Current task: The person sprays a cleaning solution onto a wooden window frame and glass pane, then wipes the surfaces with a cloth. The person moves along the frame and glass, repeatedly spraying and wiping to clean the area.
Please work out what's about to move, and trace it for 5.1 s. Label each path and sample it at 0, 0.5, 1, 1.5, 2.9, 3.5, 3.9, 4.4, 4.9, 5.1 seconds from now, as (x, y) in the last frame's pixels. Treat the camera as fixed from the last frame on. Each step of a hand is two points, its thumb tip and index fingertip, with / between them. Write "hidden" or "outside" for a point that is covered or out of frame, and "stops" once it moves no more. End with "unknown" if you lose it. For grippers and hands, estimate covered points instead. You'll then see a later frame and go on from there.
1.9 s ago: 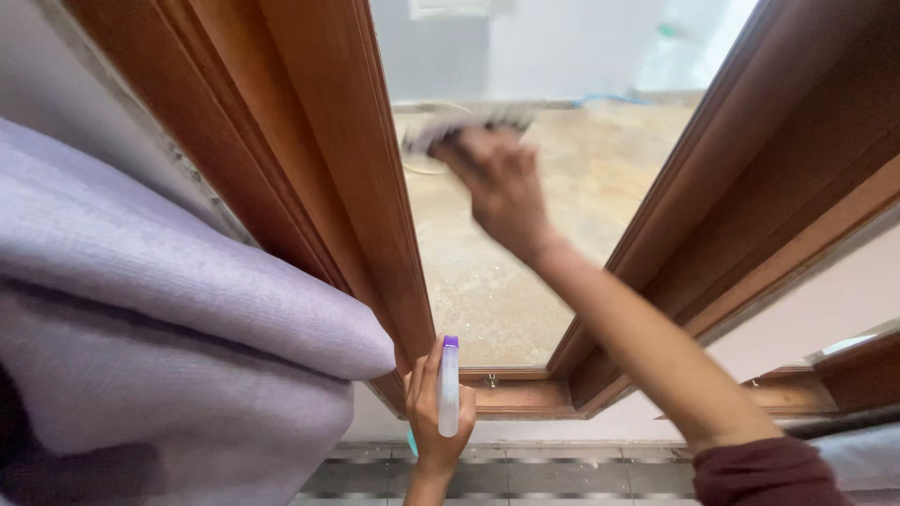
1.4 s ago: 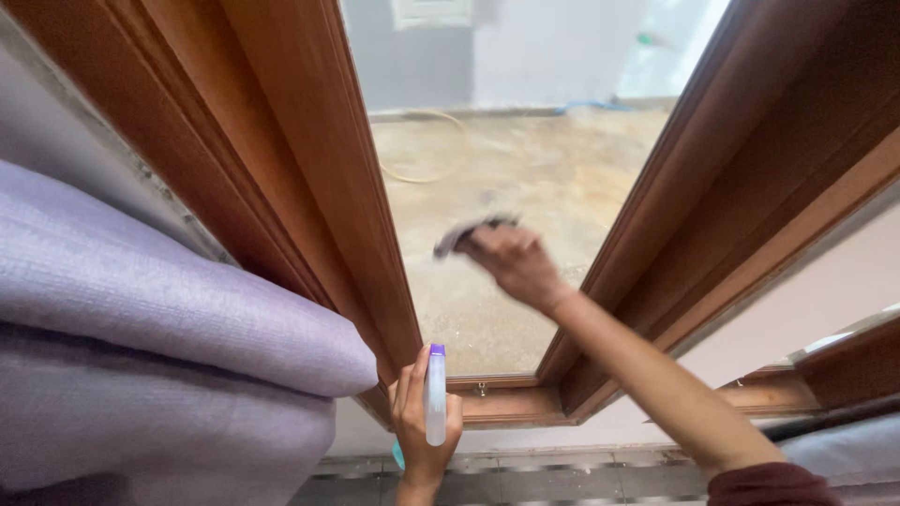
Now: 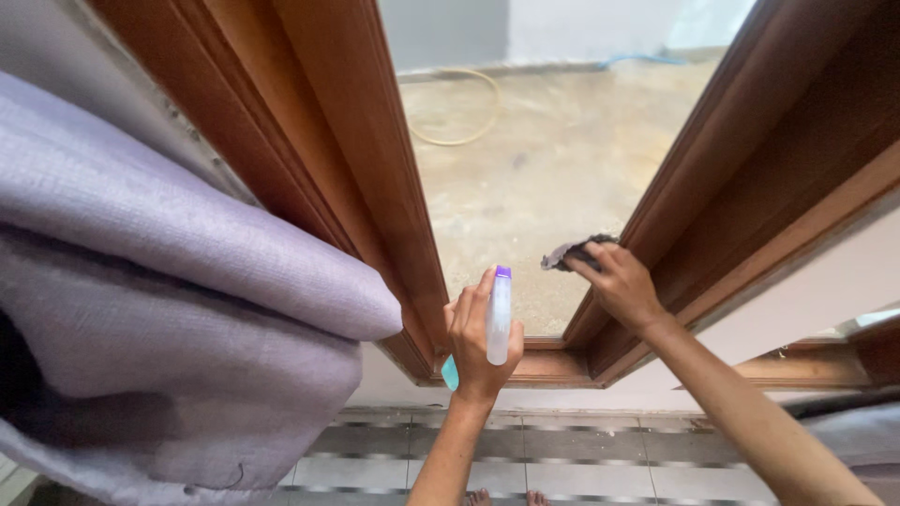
spray bottle with purple nozzle: (496, 333) (496, 318) (493, 305) (500, 301) (492, 308) (485, 310) (481, 313) stops
gray cleaning cloth: (578, 252) (640, 127) (618, 199) (585, 216) (718, 8) (615, 60) (621, 23) (597, 121) (554, 130) (474, 138)
left hand: (510, 320)/(491, 267) (506, 307)/(488, 255) (502, 289)/(478, 237) (510, 287)/(491, 232) (499, 294)/(482, 239) (492, 297)/(476, 243) (487, 302)/(472, 248) (487, 306)/(472, 252) (482, 311)/(469, 255) (479, 311)/(466, 254)
right hand: (592, 263)/(565, 259) (640, 157)/(618, 153) (621, 208)/(604, 210) (585, 232)/(576, 231) (676, 42)/outside (584, 84)/(589, 52) (577, 62)/(610, 9) (576, 138)/(579, 113) (529, 158)/(542, 116) (466, 173)/(458, 134)

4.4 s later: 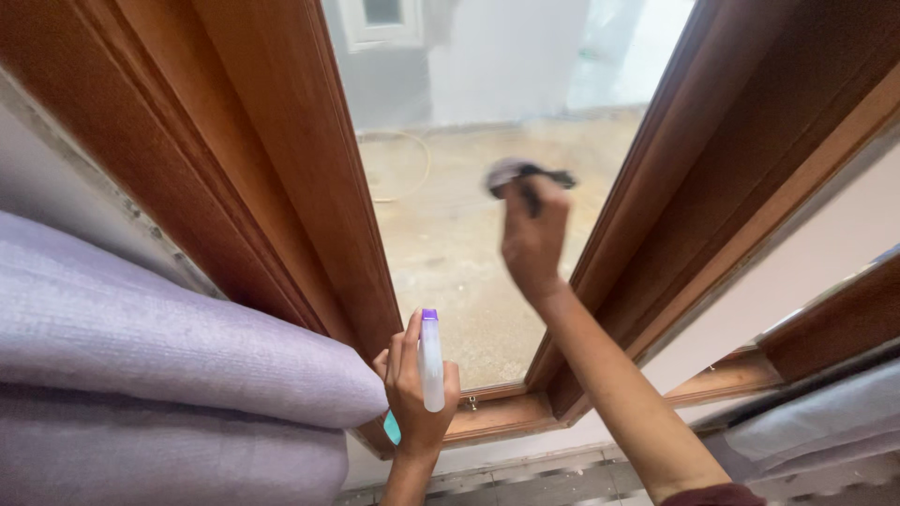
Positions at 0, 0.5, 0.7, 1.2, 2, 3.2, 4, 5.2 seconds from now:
spray bottle with purple nozzle: (432, 377) (429, 384) (426, 379) (441, 367) (436, 372) (468, 369) (478, 355) (500, 361)
gray cleaning cloth: (525, 179) (486, 188) (411, 199) (589, 220) (452, 291) (533, 207) (534, 261) (573, 167)
left hand: (437, 365)/(418, 311) (433, 370)/(414, 315) (429, 371)/(411, 314) (448, 352)/(429, 303) (438, 358)/(418, 308) (473, 358)/(458, 311) (483, 343)/(468, 297) (507, 348)/(491, 298)
right hand: (508, 194)/(508, 173) (466, 215)/(473, 177) (406, 232)/(394, 197) (568, 239)/(573, 212) (464, 306)/(437, 289) (536, 227)/(520, 220) (543, 273)/(527, 270) (559, 178)/(551, 175)

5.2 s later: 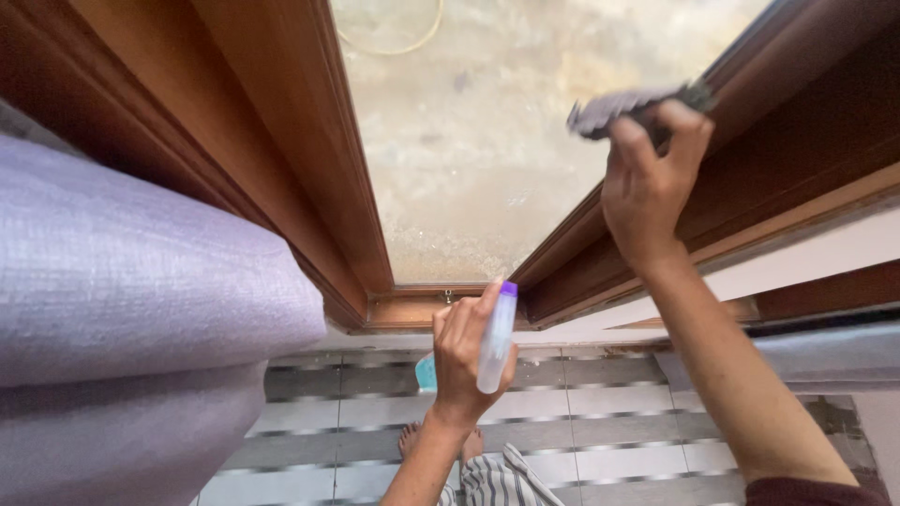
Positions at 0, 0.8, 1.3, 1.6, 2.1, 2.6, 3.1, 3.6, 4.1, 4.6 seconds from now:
spray bottle with purple nozzle: (494, 356) (464, 373) (472, 368) (471, 369) (440, 364) (422, 375) (414, 376) (410, 380) (411, 374) (413, 373)
gray cleaning cloth: (637, 112) (549, 193) (534, 214) (525, 234) (549, 111) (462, 223) (422, 185) (427, 153) (415, 202) (479, 249)
left hand: (503, 336)/(495, 278) (472, 361)/(463, 302) (483, 357)/(472, 297) (480, 358)/(469, 296) (450, 352)/(437, 295) (431, 363)/(416, 308) (422, 363)/(407, 308) stops
right hand: (612, 123)/(605, 118) (540, 201)/(525, 200) (536, 218)/(525, 215) (534, 247)/(518, 233) (528, 145)/(515, 123) (473, 247)/(445, 226) (423, 212)/(396, 189) (435, 185)/(397, 163) (418, 227)/(391, 206) (495, 275)/(488, 269)

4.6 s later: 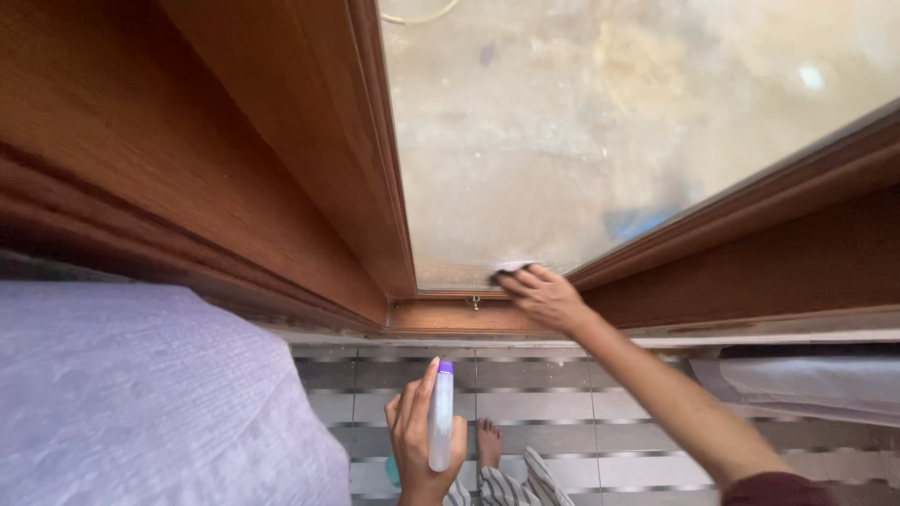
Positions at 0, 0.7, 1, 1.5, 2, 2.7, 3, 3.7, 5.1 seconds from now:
spray bottle with purple nozzle: (439, 433) (444, 430) (440, 430) (437, 428) (438, 431) (439, 421) (440, 422) (446, 409) (417, 427)
gray cleaning cloth: (512, 271) (448, 266) (566, 277) (439, 254) (569, 259) (618, 248) (506, 229) (627, 222) (454, 267)
left hand: (448, 419)/(433, 363) (453, 416)/(440, 360) (449, 418)/(436, 359) (448, 413)/(437, 356) (448, 416)/(434, 358) (451, 406)/(437, 347) (449, 407)/(437, 348) (456, 392)/(446, 334) (429, 409)/(415, 349)
right hand: (529, 302)/(520, 293) (462, 302)/(450, 283) (570, 309)/(564, 296) (450, 296)/(436, 275) (567, 292)/(554, 278) (598, 276)/(586, 266) (494, 263)/(484, 249) (609, 235)/(592, 237) (467, 293)/(439, 268)

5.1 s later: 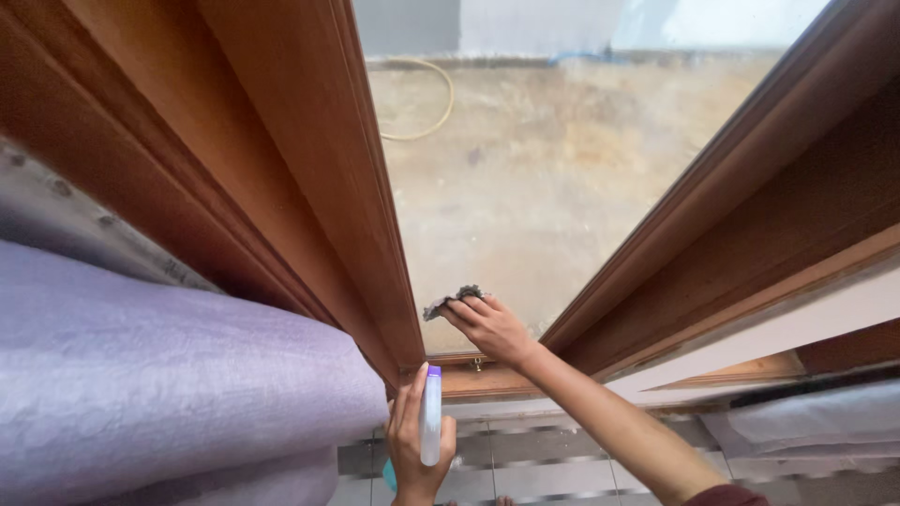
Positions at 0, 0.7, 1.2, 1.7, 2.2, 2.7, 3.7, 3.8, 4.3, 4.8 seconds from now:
spray bottle with purple nozzle: (429, 432) (419, 442) (433, 433) (449, 434) (469, 432) (473, 432) (477, 440) (468, 437) (476, 435) (464, 438)
gray cleaning cloth: (451, 299) (434, 306) (470, 275) (485, 283) (536, 266) (552, 278) (517, 278) (526, 298) (657, 186) (561, 231)
left hand: (438, 417)/(424, 364) (426, 431)/(413, 375) (441, 422)/(427, 368) (458, 423)/(445, 368) (478, 425)/(465, 367) (482, 423)/(470, 366) (485, 424)/(475, 367) (479, 422)/(467, 366) (487, 421)/(476, 365) (474, 423)/(463, 368)
right hand: (464, 321)/(439, 301) (443, 324)/(419, 308) (479, 292)/(457, 278) (484, 298)/(471, 286) (540, 277)/(522, 269) (556, 286)/(548, 278) (519, 294)/(501, 283) (541, 310)/(512, 301) (631, 206)/(625, 186) (563, 245)/(539, 235)

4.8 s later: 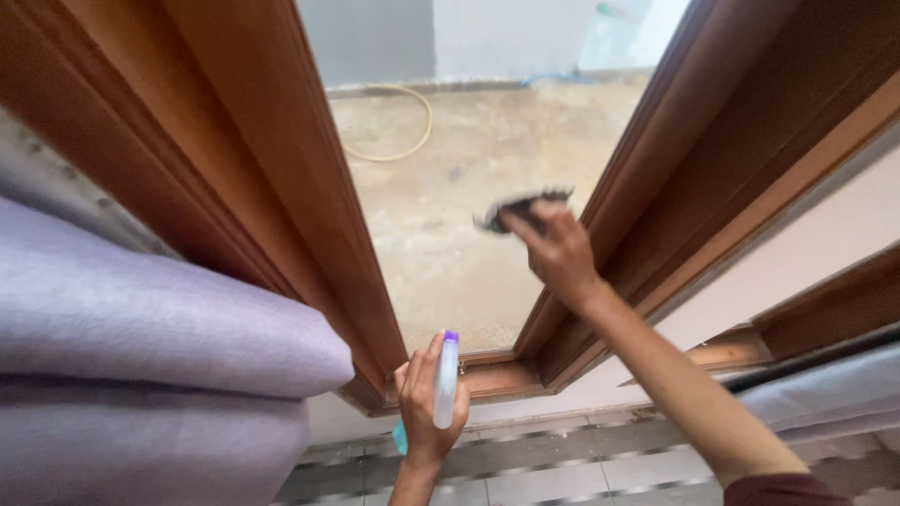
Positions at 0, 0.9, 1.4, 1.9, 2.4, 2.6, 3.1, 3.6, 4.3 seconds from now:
spray bottle with purple nozzle: (444, 396) (412, 412) (395, 419) (390, 411) (393, 416) (409, 411) (427, 416) (454, 388) (480, 413)
gray cleaning cloth: (522, 209) (415, 153) (416, 281) (376, 196) (438, 285) (488, 188) (490, 301) (567, 163) (511, 301)
left hand: (453, 385)/(441, 333) (424, 399)/(404, 351) (403, 408)/(387, 359) (399, 400)/(384, 352) (401, 404)/(386, 352) (419, 399)/(403, 349) (436, 405)/(426, 352) (465, 382)/(456, 330) (488, 408)/(477, 358)
right hand: (525, 222)/(502, 213) (432, 187)/(404, 164) (422, 298)/(394, 282) (393, 225)/(352, 201) (454, 301)/(426, 288) (489, 207)/(470, 193) (507, 320)/(478, 304) (562, 187)/(548, 165) (521, 315)/(501, 302)

